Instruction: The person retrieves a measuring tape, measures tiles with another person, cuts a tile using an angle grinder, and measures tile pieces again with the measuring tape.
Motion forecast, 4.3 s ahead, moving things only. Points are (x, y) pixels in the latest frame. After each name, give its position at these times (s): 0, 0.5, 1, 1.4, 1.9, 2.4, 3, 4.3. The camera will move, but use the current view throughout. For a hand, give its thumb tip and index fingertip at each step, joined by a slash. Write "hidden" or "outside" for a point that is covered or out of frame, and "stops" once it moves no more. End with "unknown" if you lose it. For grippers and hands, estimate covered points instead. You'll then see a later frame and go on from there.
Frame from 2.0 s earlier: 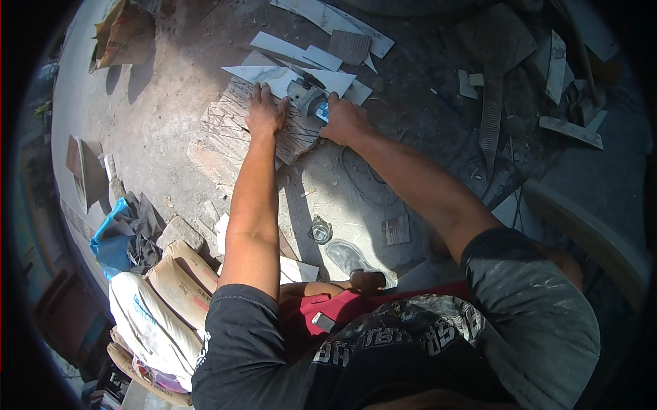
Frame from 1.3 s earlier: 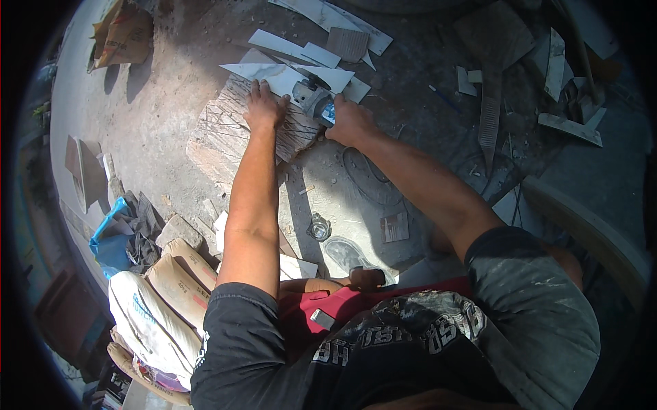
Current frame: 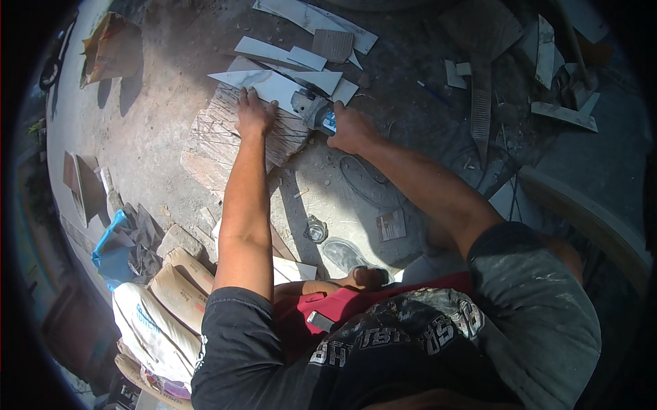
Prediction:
blue angle grinder: (319, 113) (320, 116) (322, 119) (319, 116) (346, 98) (385, 105) (378, 97) (407, 117)
right hand: (335, 139)/(342, 112) (334, 142)/(341, 115) (336, 144)/(343, 116) (334, 142)/(340, 115) (352, 130)/(365, 103) (377, 132)/(397, 112) (370, 125)/(387, 105) (408, 108)/(392, 111)

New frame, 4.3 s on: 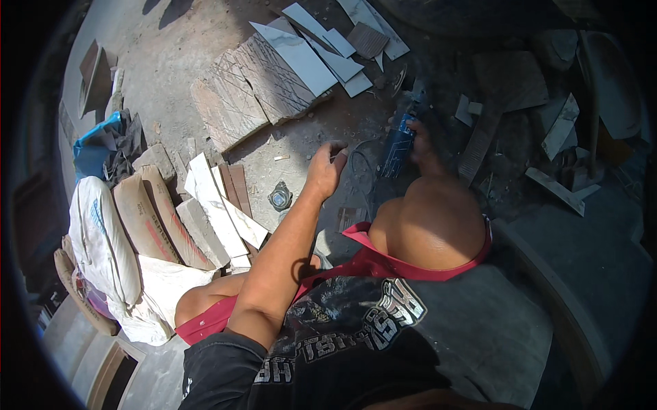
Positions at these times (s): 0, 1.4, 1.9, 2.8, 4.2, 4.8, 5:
blue angle grinder: (403, 128) (405, 106) (403, 110) (398, 106) stops
tape measure with yellow blade: (280, 197) (283, 189) (281, 195) (313, 171) (314, 151) (307, 147) (282, 159)
left hand: (343, 152)/(339, 147) (300, 190)/(277, 179) (293, 202)/(270, 192) (311, 156)/(318, 153) (324, 137)/(323, 142) (320, 130)/(322, 130) (300, 141)/(299, 149)
right hand: (408, 120)/(393, 118) (393, 112)/(401, 110) (390, 117)/(410, 113) (387, 115)/(407, 117) (330, 135)/(330, 132) (332, 125)/(330, 120) (341, 103)/(339, 99)

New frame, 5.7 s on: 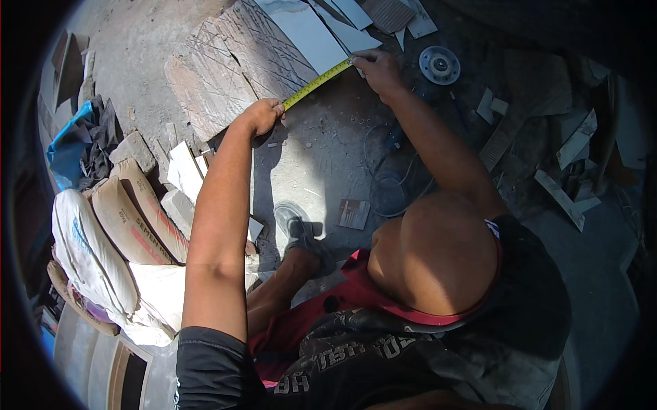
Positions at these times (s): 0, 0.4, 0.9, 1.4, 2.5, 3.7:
tape measure with yellow blade: (269, 123) (268, 127) (269, 127) (269, 123) (267, 122) (268, 185)
wide pointed white tile: (308, 34) (308, 34) (308, 34) (308, 34) (308, 34) (300, 23)
left hand: (282, 108)/(279, 118) (282, 111)/(280, 122) (283, 112)/(280, 122) (283, 109)/(281, 123) (281, 110)/(280, 123) (287, 167)/(287, 178)
right hand: (353, 60)/(353, 57) (349, 62)/(350, 58) (351, 63)/(352, 58) (352, 63)/(353, 58) (347, 61)/(354, 62) (317, 72)/(334, 30)

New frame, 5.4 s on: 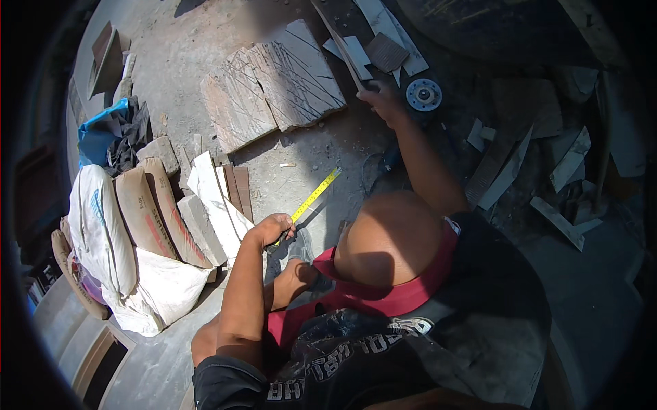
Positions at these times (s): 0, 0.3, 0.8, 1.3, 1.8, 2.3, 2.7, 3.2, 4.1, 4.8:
tape measure with yellow blade: (279, 235) (268, 224) (259, 204) (276, 169) (282, 169) (281, 165) (282, 165) (282, 163) (284, 172) (290, 178)
long white marbled tile strip: (339, 43) (346, 57) (305, 74) (310, 87) (308, 93) stops
left hand: (292, 221)/(293, 230) (280, 206)/(282, 215) (269, 184)/(271, 194) (287, 158)/(285, 166) (292, 160)/(290, 168) (292, 157)/(290, 167) (291, 158)/(289, 167) (291, 156)/(289, 165) (296, 166)/(292, 175) (306, 169)/(303, 177)
right hand: (360, 98)/(369, 92) (343, 117)/(343, 107) (327, 127)/(341, 101) (350, 116)/(351, 113) (351, 119)/(354, 118) (349, 120)/(353, 115) (350, 120)/(354, 117) (353, 120)/(355, 119) (358, 133)/(360, 132) (354, 139)/(357, 136)

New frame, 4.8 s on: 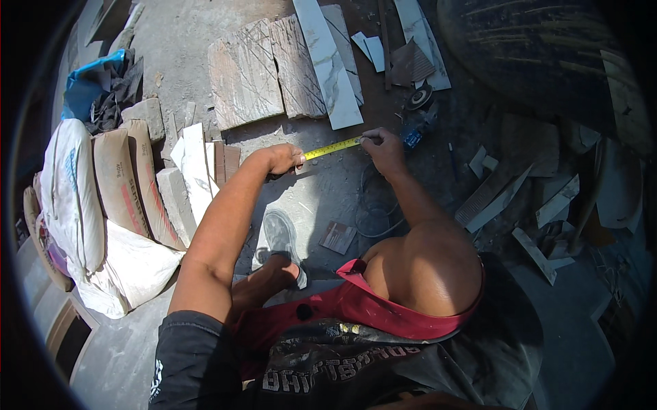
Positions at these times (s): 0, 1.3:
tape measure with yellow blade: (285, 166) (266, 191)
long white marbled tile strip: (327, 64) (323, 32)
left hand: (305, 160)/(299, 168) (287, 174)/(286, 183)
right hand: (363, 140)/(366, 137) (345, 51)/(341, 60)

